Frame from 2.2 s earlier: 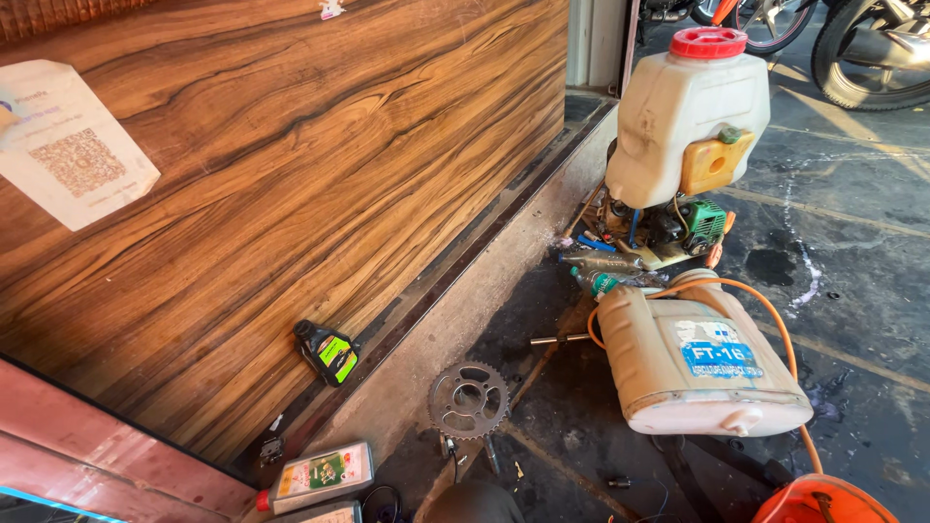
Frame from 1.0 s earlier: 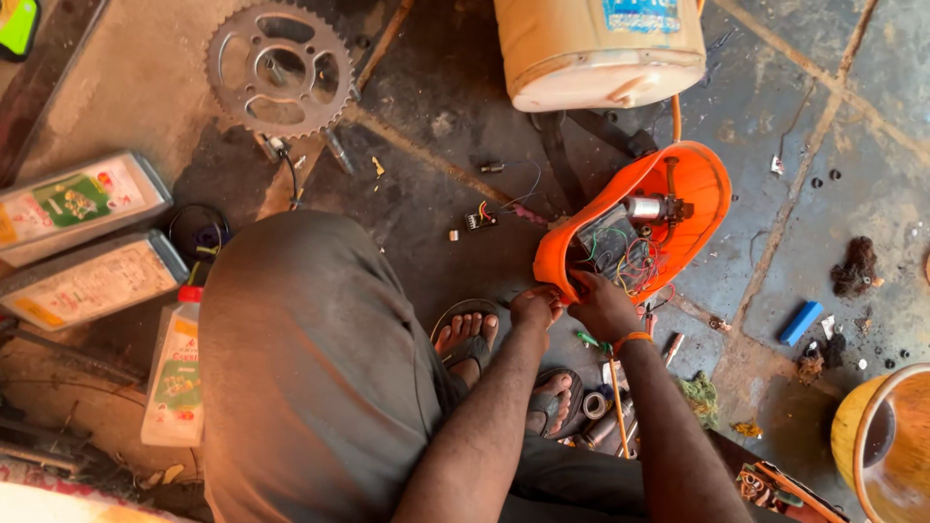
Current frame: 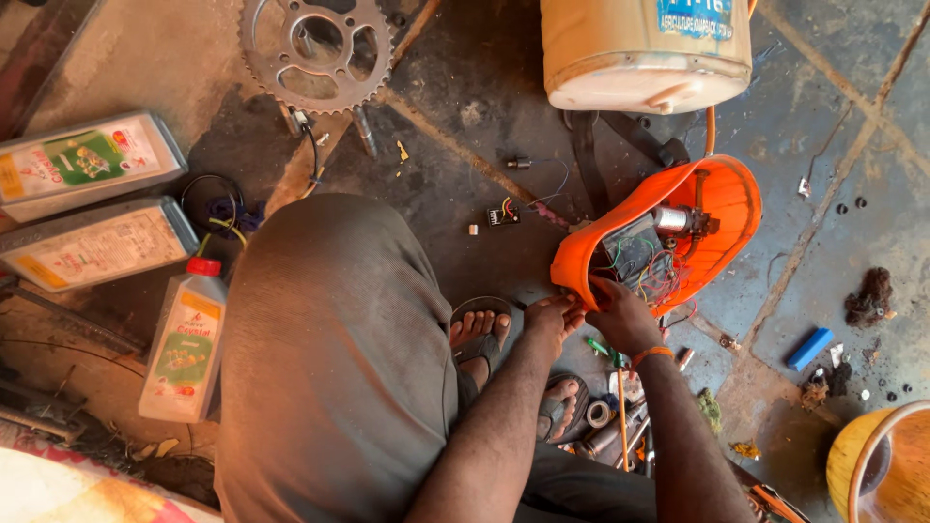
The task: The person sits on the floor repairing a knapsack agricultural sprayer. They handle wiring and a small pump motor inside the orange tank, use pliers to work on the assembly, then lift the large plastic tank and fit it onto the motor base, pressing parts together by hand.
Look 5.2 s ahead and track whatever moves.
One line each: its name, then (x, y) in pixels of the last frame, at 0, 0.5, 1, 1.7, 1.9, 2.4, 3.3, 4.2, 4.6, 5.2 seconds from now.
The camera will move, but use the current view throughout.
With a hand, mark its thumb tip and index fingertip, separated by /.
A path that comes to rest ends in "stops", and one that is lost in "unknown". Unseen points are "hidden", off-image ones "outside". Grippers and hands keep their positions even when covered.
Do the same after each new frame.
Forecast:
left hand: (574, 290)/(578, 288) (576, 294)/(574, 284) (561, 289)/(564, 294) (572, 289)/(573, 295) (573, 291)/(574, 292) (569, 288)/(575, 297) (577, 291)/(573, 290) (571, 287)/(576, 293) (576, 289)/(577, 291) (592, 282)/(593, 296)

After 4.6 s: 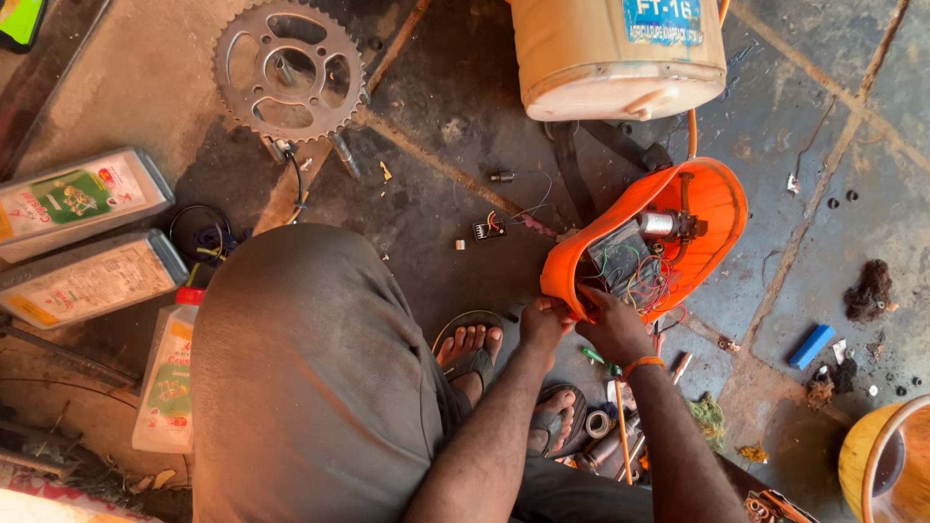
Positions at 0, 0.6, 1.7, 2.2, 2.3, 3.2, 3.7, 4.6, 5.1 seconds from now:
orange sprayer base with motor and wiring: (647, 243) (663, 243) (667, 245) (662, 245) (662, 245) (659, 244) stops
left hand: (572, 297)/(573, 300) (588, 290)/(589, 304) (594, 295)/(597, 299) (593, 300)/(598, 306) (589, 301)/(593, 303) (590, 302)/(581, 299) (576, 307)/(583, 308) (579, 294)/(585, 307) (583, 296)/(582, 311)
right hand: (580, 327)/(582, 285) (599, 326)/(598, 285) (608, 329)/(606, 288) (602, 330)/(600, 288) (602, 331)/(601, 288) (598, 331)/(599, 286) (593, 328)/(592, 286) stops

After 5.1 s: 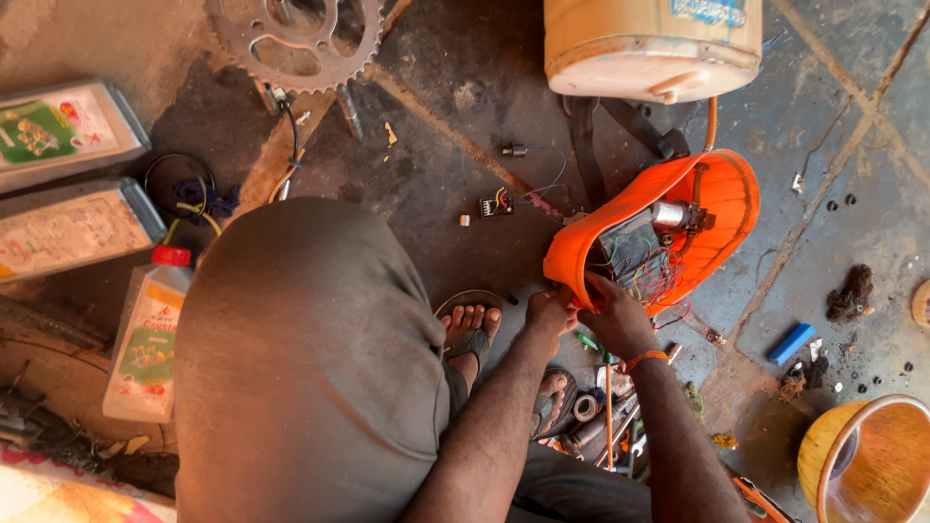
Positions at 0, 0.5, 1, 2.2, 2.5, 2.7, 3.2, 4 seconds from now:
orange sprayer base with motor and wiring: (654, 234) (647, 233) (616, 223) (637, 229) (632, 233) (632, 233) (642, 232) (648, 241)
pink-handled pliers: hidden (653, 336) (653, 336) hidden hidden hidden (696, 420) (611, 404)
left hand: (576, 278)/(574, 293) (535, 260)/(531, 241) (520, 267)/(520, 259) (580, 322)/(576, 291) (561, 323)/(565, 301) (557, 326)/(565, 304) (574, 312)/(579, 293) (593, 315)/(599, 295)
right hand: (581, 316)/(587, 272) (576, 312)/(589, 281) (557, 309)/(548, 307) (649, 315)/(622, 318) (591, 322)/(619, 322) (597, 313)/(614, 304) (649, 419)/(615, 412) (565, 423)/(556, 390)

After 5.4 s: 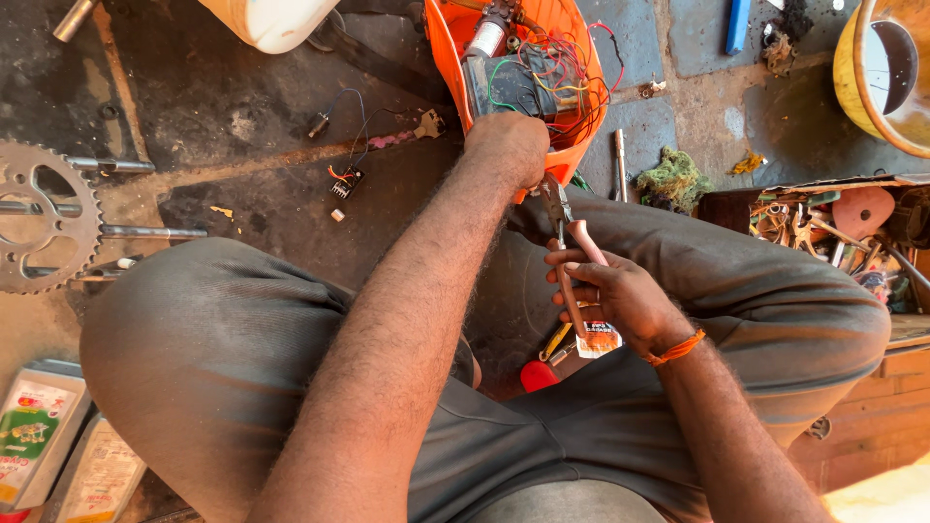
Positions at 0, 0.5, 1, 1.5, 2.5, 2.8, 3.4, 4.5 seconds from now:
right hand: (574, 267)/(553, 258) (573, 274)/(550, 259) (582, 261)/(569, 230) (574, 273)/(556, 264) stops

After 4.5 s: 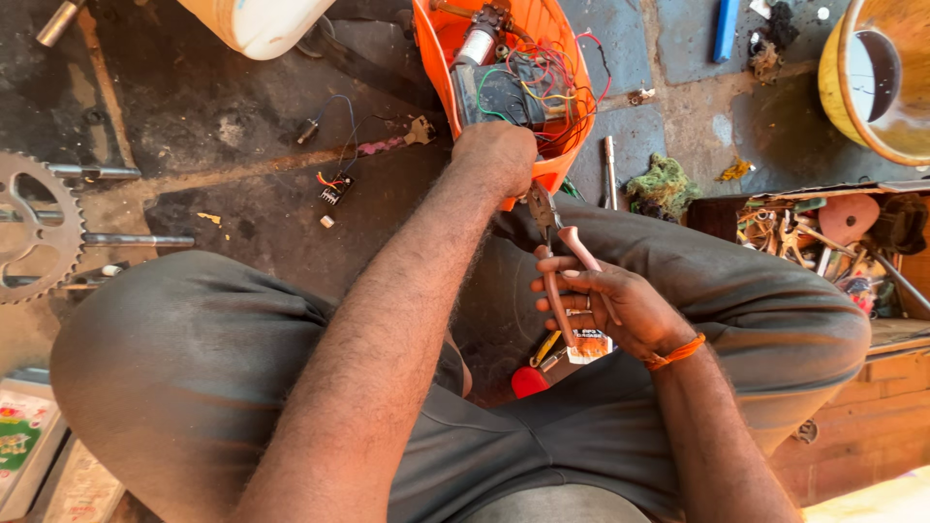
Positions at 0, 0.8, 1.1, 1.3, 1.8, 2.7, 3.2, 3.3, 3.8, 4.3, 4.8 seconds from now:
right hand: (574, 273)/(547, 267) (595, 244)/(553, 250) (576, 269)/(548, 258) (578, 263)/(550, 256) (575, 263)/(544, 270) (573, 265)/(546, 260) (576, 263)/(548, 273) (576, 262)/(548, 274) (572, 261)/(545, 273) (599, 241)/(566, 257) (571, 256)/(548, 271)

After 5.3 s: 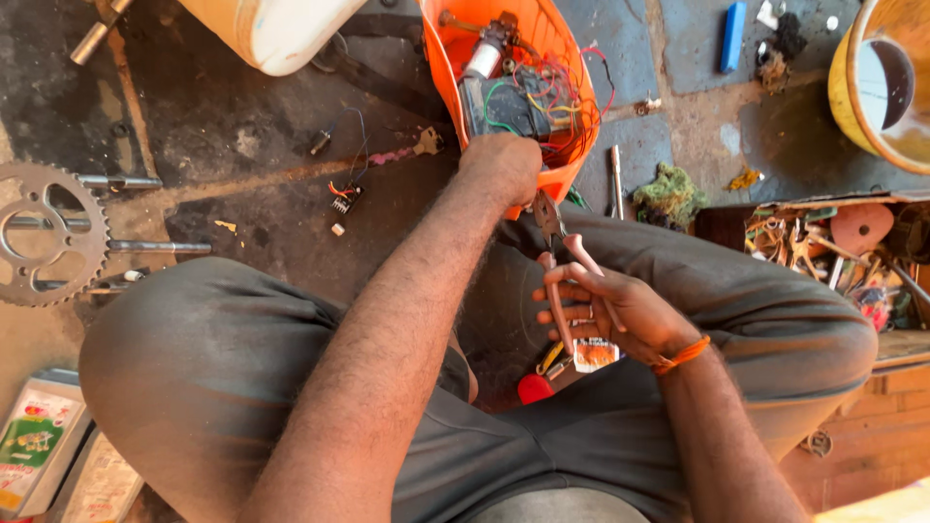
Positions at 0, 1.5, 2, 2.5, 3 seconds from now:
right hand: (583, 266)/(554, 261) (582, 263)/(557, 271) (572, 268)/(550, 266) (566, 262)/(550, 280) (581, 254)/(553, 270)

